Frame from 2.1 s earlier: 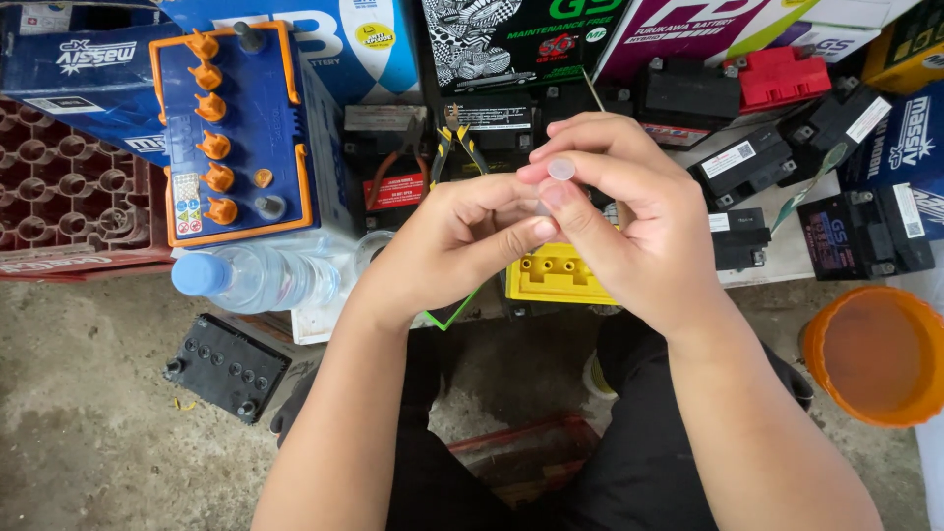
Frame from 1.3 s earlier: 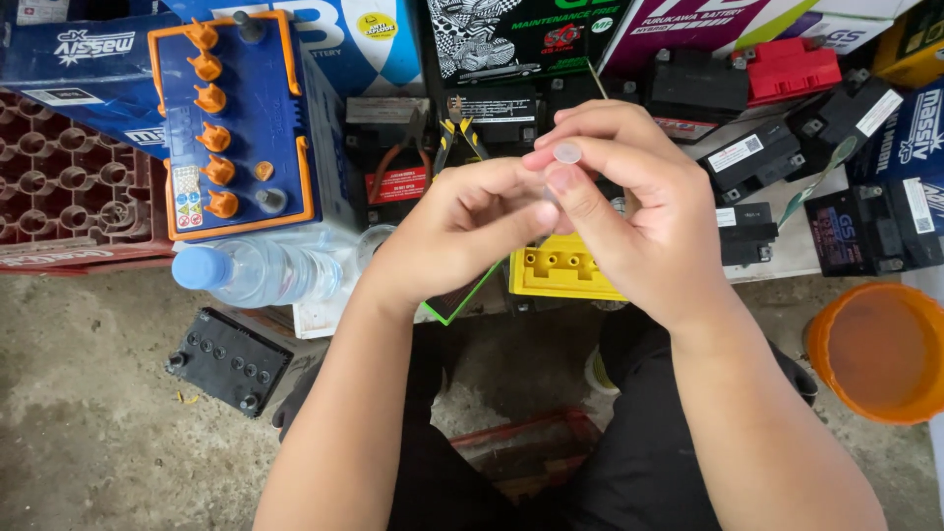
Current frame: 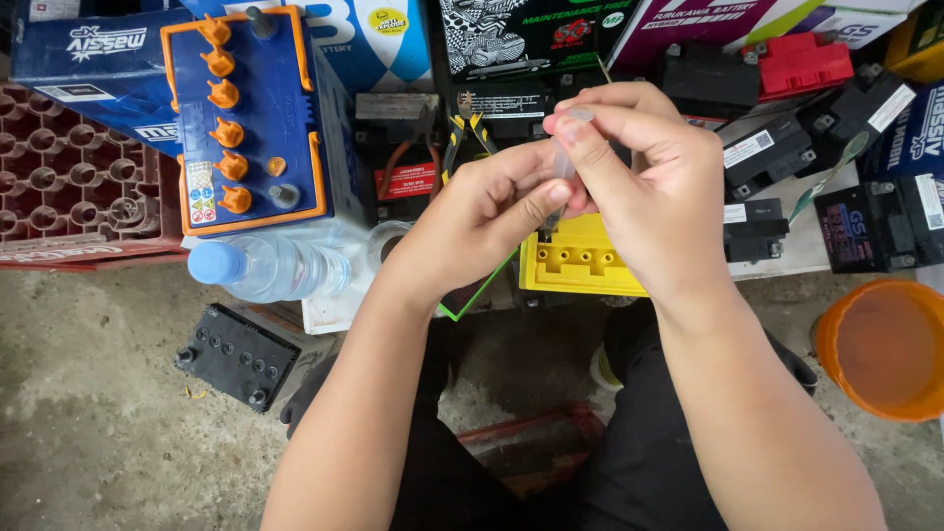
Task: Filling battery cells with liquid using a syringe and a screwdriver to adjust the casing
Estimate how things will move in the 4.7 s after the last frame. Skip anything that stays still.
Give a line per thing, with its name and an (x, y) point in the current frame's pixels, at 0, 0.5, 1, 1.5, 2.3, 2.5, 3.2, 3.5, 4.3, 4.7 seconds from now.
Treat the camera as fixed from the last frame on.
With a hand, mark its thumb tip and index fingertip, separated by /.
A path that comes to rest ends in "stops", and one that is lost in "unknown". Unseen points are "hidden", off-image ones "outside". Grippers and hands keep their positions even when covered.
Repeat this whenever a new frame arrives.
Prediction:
left hand: (566, 193)/(588, 188) (565, 196)/(587, 192) (564, 194)/(585, 192) (562, 193)/(585, 192) (547, 139)/(592, 130) (544, 139)/(588, 136) (550, 144)/(591, 125) (549, 152)/(566, 156) (548, 140)/(582, 149) (548, 165)/(601, 156)
right hand: (569, 120)/(551, 117) (572, 110)/(558, 107) (568, 103)/(556, 104) (566, 101)/(559, 100) (556, 116)/(547, 112) (542, 128)/(533, 128) (546, 112)/(541, 117) (549, 95)/(545, 105) (550, 89)/(547, 89) (580, 52)/(570, 49)

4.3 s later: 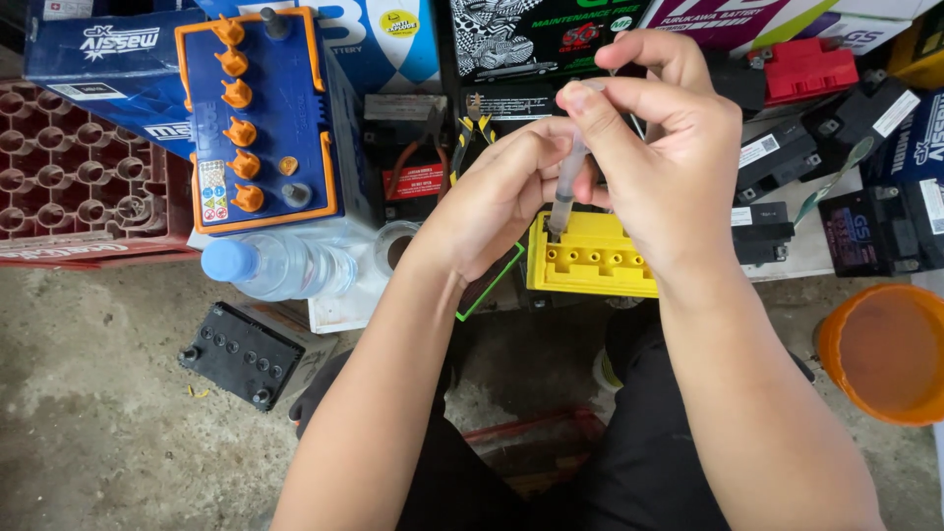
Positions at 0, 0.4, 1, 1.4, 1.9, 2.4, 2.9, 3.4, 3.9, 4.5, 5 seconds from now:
clear plastic syringe: (571, 170) (582, 165) (580, 164) (586, 172) (591, 184) (584, 202) (583, 203) (589, 207) (591, 204) (585, 197) (595, 204)
left hand: (566, 141)/(600, 151) (565, 166)/(618, 157) (565, 165)/(612, 158) (573, 164)/(612, 160) (589, 162)/(623, 172) (591, 170)/(624, 185) (563, 200)/(605, 120) (579, 235)/(620, 193) (577, 227)/(614, 193) (569, 230)/(598, 173) (559, 303)/(578, 211)
right hand: (570, 90)/(566, 90) (601, 53)/(591, 51) (591, 58)/(586, 57) (593, 94)/(577, 87) (594, 138)/(576, 127) (595, 164)/(581, 159) (588, 169)/(573, 155) (591, 188)/(580, 183) (597, 176)/(594, 184) (555, 203)/(560, 175) (579, 215)/(567, 143)

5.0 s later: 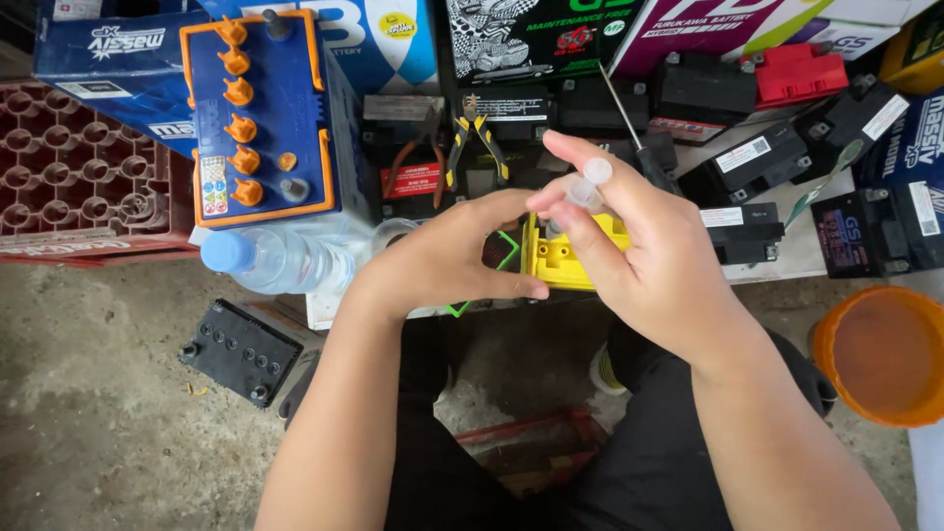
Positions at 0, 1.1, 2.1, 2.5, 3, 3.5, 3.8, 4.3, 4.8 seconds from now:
clear plastic syringe: (577, 199) (594, 189) (581, 169) (576, 177) (573, 175) (572, 168) (571, 163) (571, 159) (571, 155)
left hand: (545, 297)/(565, 208) (542, 297)/(563, 212) (572, 214)/(600, 139) (570, 203)/(603, 165) (573, 193)/(603, 176) (575, 186)/(599, 185) (577, 186)/(599, 178) stops
right hand: (561, 209)/(550, 140) (579, 193)/(567, 147) (576, 159)/(557, 141) (583, 141)/(551, 146) (585, 125)/(553, 134) (583, 113)/(555, 123) (587, 104)/(557, 117) (591, 95)/(560, 109) (595, 89)/(565, 103)

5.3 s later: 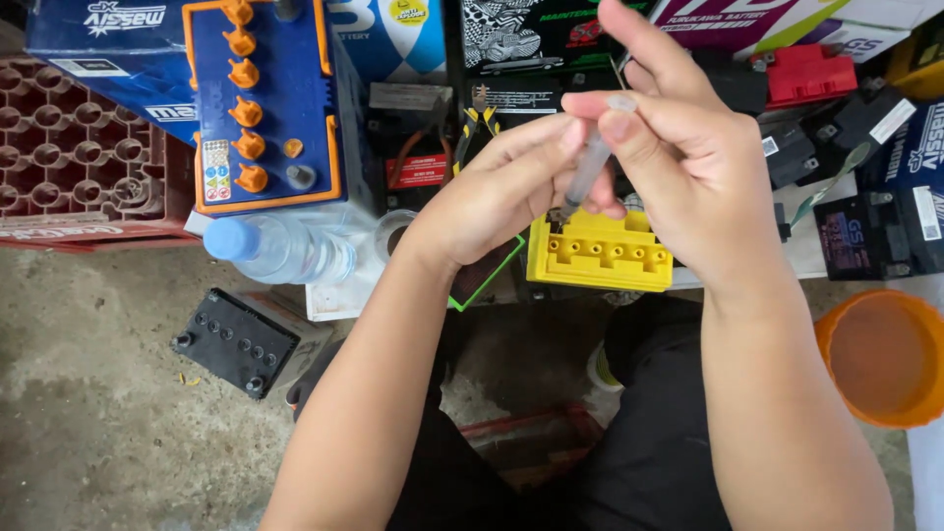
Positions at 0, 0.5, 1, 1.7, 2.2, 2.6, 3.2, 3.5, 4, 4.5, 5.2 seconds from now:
clear plastic syringe: (588, 165) (585, 166) (587, 165) (592, 160) (618, 154) (618, 156) (618, 153) (630, 168) (625, 176) (613, 162) (610, 172)
left hand: (575, 133)/(620, 154) (584, 127)/(616, 132) (592, 131)/(616, 132) (593, 131)/(637, 117) (604, 147)/(646, 154) (603, 160)/(653, 147) (611, 192)/(639, 133) (615, 200)/(662, 158) (618, 207)/(661, 172) (622, 191)/(647, 149) (615, 190)/(650, 154)
right hand: (612, 118)/(570, 99) (605, 124)/(562, 105) (604, 109)/(568, 108) (613, 92)/(584, 95) (667, 43)/(630, 48) (661, 57)/(627, 43) (651, 96)/(623, 90) (667, 108)/(618, 100) (647, 116)/(620, 126) (638, 99)/(611, 94) (628, 136)/(619, 89)

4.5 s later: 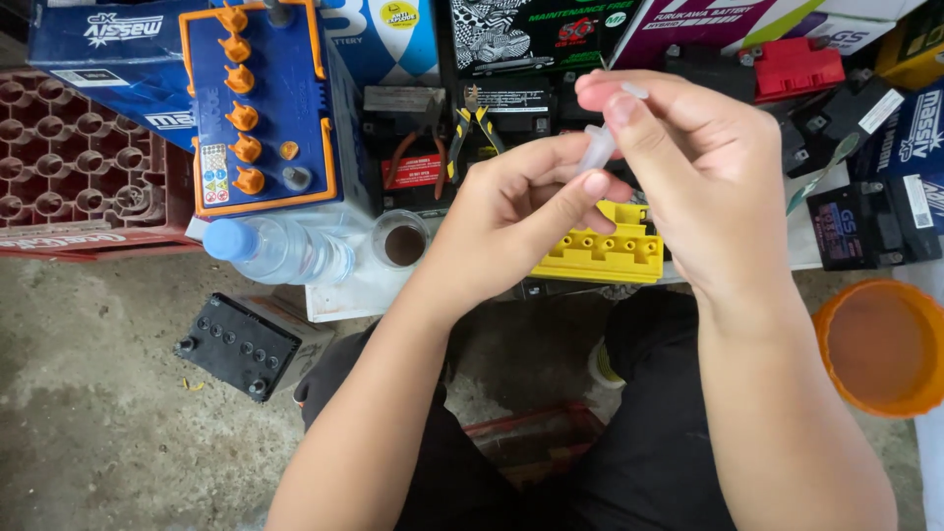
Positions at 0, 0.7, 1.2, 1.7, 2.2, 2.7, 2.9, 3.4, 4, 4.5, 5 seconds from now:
clear plastic syringe: (593, 159) (591, 169) (600, 198) (615, 204) (660, 208) (640, 189) (639, 188) (627, 196) (626, 206) (620, 197) (601, 146)
left hand: (602, 187)/(627, 146) (595, 186)/(630, 150) (610, 201)/(640, 198) (625, 226)/(649, 211) (654, 243)/(670, 236) (624, 216)/(666, 195) (625, 220)/(662, 200) (622, 219)/(654, 205) (626, 219)/(661, 204) (626, 207)/(654, 184) (612, 161)/(641, 122)
right hand: (614, 97)/(589, 93) (606, 133)/(596, 87) (622, 154)/(602, 132) (634, 164)/(602, 158) (742, 93)/(698, 98) (688, 119)/(688, 77) (668, 128)/(762, 17) (676, 129)/(672, 89) (681, 165)/(654, 129) (642, 184)/(632, 146) (629, 139)/(609, 93)

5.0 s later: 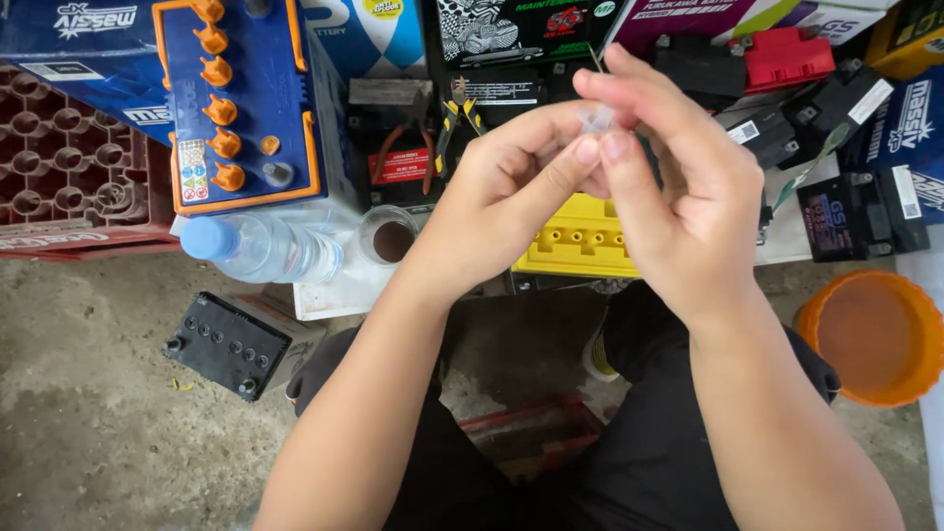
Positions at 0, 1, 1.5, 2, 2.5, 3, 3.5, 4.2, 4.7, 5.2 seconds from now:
clear plastic syringe: (584, 140) (568, 143) (565, 152) (565, 146) (566, 144) (560, 157) (558, 158) (563, 150) (568, 158) (563, 161)
left hand: (596, 156)/(625, 116) (577, 151)/(607, 112) (574, 168)/(597, 150) (577, 165)/(595, 152) (575, 165)/(597, 144) (548, 116)/(597, 124) (560, 113)/(581, 124) (565, 121)/(595, 121) (569, 131)/(601, 130) (565, 131)/(594, 152)
right hand: (612, 133)/(592, 86) (583, 129)/(574, 66) (577, 113)/(553, 110) (581, 98)/(558, 100) (582, 92)/(559, 90) (579, 94)/(557, 96) (577, 98)/(553, 94) (578, 81)/(565, 77) (582, 96)/(548, 108) (574, 92)/(547, 109)

